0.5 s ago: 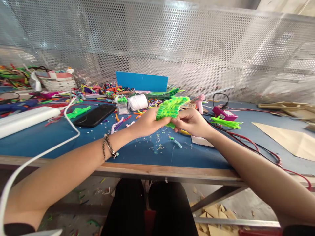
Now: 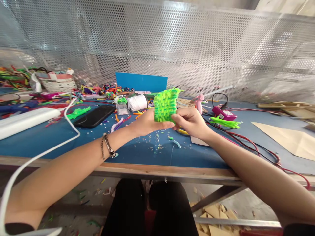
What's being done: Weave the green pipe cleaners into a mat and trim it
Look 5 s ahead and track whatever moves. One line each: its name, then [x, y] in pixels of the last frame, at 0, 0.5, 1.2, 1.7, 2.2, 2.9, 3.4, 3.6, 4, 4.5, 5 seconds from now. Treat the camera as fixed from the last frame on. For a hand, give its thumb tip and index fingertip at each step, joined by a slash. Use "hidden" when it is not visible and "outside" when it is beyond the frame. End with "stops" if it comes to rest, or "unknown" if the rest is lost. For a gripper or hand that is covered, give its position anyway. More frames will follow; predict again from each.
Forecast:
green woven pipe cleaner mat: [165, 106] [163, 103] [168, 105] [170, 118] [170, 113] [165, 115] [168, 113] [166, 111] [165, 118] [167, 111] [168, 111]
left hand: [176, 124]/[170, 122] [178, 122]/[170, 123] [176, 125]/[171, 124] [169, 125]/[164, 123] [170, 116]/[169, 109] [163, 103]/[160, 109] [173, 117]/[169, 113] [173, 116]/[170, 111] [168, 124]/[163, 125] [170, 111]/[163, 118] [168, 111]/[161, 118]
right hand: [171, 117]/[177, 130] [178, 119]/[177, 127] [169, 122]/[177, 128] [178, 110]/[173, 106] [176, 104]/[175, 107] [172, 123]/[166, 116] [167, 115]/[178, 119] [166, 114]/[175, 119] [164, 117]/[172, 119] [167, 108]/[172, 114] [161, 115]/[167, 131]

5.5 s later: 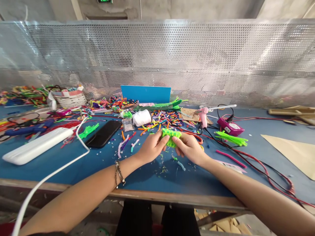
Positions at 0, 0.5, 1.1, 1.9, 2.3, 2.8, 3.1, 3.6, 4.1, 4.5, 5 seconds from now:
green woven pipe cleaner mat: [171, 136] [167, 142] [168, 136] [177, 137] [171, 149] [164, 155] [163, 152] [160, 155] [157, 155] [155, 156] [157, 156]
left hand: [170, 136]/[166, 142] [168, 129]/[162, 141] [174, 137]/[169, 135] [185, 140]/[175, 138] [179, 149]/[161, 170] [169, 152]/[161, 156] [163, 163]/[166, 145] [154, 150]/[152, 155] [153, 145]/[157, 143] [154, 147]/[158, 148] [151, 157]/[151, 160]
right hand: [169, 137]/[175, 149] [174, 137]/[177, 150] [171, 136]/[176, 152] [175, 153]/[169, 127] [166, 167]/[163, 136] [163, 163]/[162, 149] [163, 158]/[161, 149] [169, 157]/[165, 154] [162, 167]/[161, 167] [159, 150]/[158, 144] [165, 157]/[168, 160]

